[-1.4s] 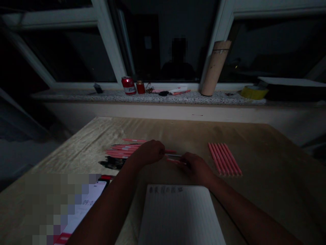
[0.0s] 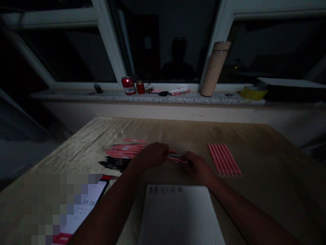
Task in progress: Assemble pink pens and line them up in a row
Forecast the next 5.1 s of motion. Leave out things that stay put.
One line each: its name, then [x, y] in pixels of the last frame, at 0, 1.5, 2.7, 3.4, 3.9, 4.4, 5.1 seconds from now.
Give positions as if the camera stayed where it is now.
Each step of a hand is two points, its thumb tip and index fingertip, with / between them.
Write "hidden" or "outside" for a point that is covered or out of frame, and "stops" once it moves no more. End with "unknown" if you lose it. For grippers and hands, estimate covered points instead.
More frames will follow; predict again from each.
pink pen front barrel: [179, 161] [183, 156] [184, 153] stops
thin pen ink refill: [174, 155] [175, 156] [178, 148] [178, 141] [182, 144] stops
left hand: [166, 157]/[166, 157] [170, 153]/[169, 152] [180, 152]/[181, 151] [180, 139]/[179, 145] [183, 149]/[183, 151] [171, 150]/[166, 152] [165, 154]/[165, 154]
right hand: [182, 163]/[182, 163] [183, 162]/[183, 161] [185, 160]/[183, 156] stops

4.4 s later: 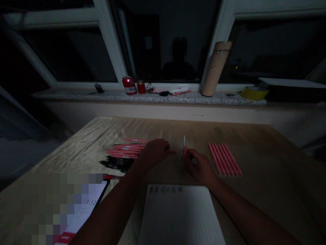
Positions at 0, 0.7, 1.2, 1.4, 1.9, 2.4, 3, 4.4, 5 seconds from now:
pink pen rear barrel: [172, 152] [172, 152] [172, 152] [172, 152] [172, 152] [172, 152] hidden [172, 129] [179, 134]
left hand: [171, 150]/[167, 152] [165, 154]/[165, 154] [175, 152]/[174, 153] [177, 144]/[179, 143] [179, 136]/[179, 135] [182, 139]/[181, 138] [181, 144]/[181, 142] [175, 132]/[174, 130] [180, 138]/[179, 135]

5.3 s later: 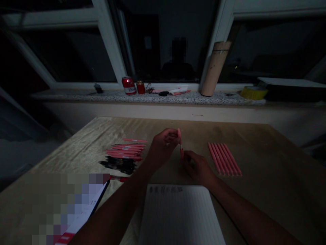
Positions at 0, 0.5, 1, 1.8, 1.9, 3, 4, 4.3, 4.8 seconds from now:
pink pen front barrel: [182, 156] [183, 154] [183, 154] [181, 149] stops
pink pen rear barrel: [179, 136] [183, 140] [182, 140] [173, 134] stops
left hand: [181, 139]/[180, 136] [184, 144]/[184, 141] [183, 144]/[183, 140] [176, 137]/[175, 135] stops
right hand: [185, 161]/[181, 157] [185, 161]/[182, 157] [185, 161]/[182, 157] [186, 157]/[185, 150] [185, 158]/[185, 151] [184, 159]/[185, 153] [187, 157]/[182, 156] [184, 158]/[186, 157] [187, 157]/[184, 155]

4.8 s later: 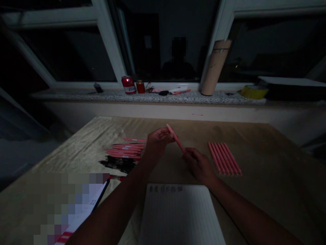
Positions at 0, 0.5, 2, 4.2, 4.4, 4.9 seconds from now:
pink pen front barrel: [181, 147] [183, 148] [185, 145] [186, 165] [193, 158] [197, 180]
pink pen rear barrel: [172, 132] [173, 133] [170, 132] [194, 149] [203, 150] [215, 173]
left hand: [175, 134]/[174, 133] [176, 135]/[175, 134] [172, 133]/[174, 136] [190, 164]/[189, 168] [189, 168]/[188, 168] [180, 191]/[183, 185]
right hand: [187, 157]/[183, 155] [187, 157]/[183, 159] [192, 153]/[187, 154] [192, 150]/[188, 153] [188, 156]/[191, 160] [190, 181]/[197, 182]

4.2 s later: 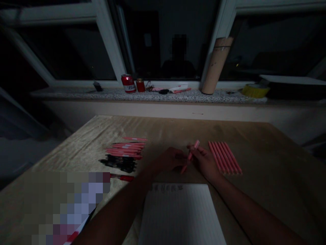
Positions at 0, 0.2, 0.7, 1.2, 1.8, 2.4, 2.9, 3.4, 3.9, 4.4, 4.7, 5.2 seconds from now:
pink pen front barrel: [186, 164] [193, 157] [197, 179] [199, 180] [200, 180] [201, 178] [201, 179] [199, 181] [200, 180] [200, 181] [202, 180] [202, 175]
pink pen rear barrel: [195, 148] [203, 149] [215, 172] [215, 175] [214, 174] [215, 171] [215, 171] [214, 174] [216, 173] [214, 173] [214, 171] [219, 168]
left hand: [190, 163]/[189, 167] [189, 167]/[188, 167] [180, 190]/[183, 183] [182, 186]/[184, 184] [181, 186]/[184, 184] [182, 187]/[184, 185] [182, 186]/[183, 184] [182, 186]/[184, 184] [182, 187]/[184, 184] [182, 186]/[184, 184] [182, 186]/[183, 184] [185, 186]/[186, 185]
right hand: [192, 149]/[188, 152] [188, 155]/[191, 159] [190, 180]/[197, 181] [187, 179]/[198, 185] [188, 180]/[199, 186] [191, 178]/[200, 183] [190, 178]/[199, 183] [189, 180]/[199, 185] [190, 178]/[199, 184] [189, 182]/[200, 186] [190, 180]/[200, 185] [190, 173]/[200, 178]

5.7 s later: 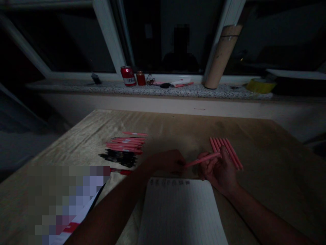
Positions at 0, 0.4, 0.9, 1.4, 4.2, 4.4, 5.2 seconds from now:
pink pen front barrel: [194, 163] [194, 158] [194, 158] [221, 147] [241, 161] stops
pink pen rear barrel: [211, 157] [210, 154] [186, 145] [214, 131] [233, 146] stops
left hand: [184, 173]/[178, 175] [185, 163]/[181, 167] [189, 144]/[185, 149] [192, 152]/[190, 154] [190, 155]/[188, 155] stops
right hand: [224, 146]/[202, 160] [220, 146]/[203, 155] [195, 160]/[194, 162] [222, 144]/[220, 148] [238, 155]/[240, 160] [237, 154]/[239, 159] [233, 148]/[237, 153]

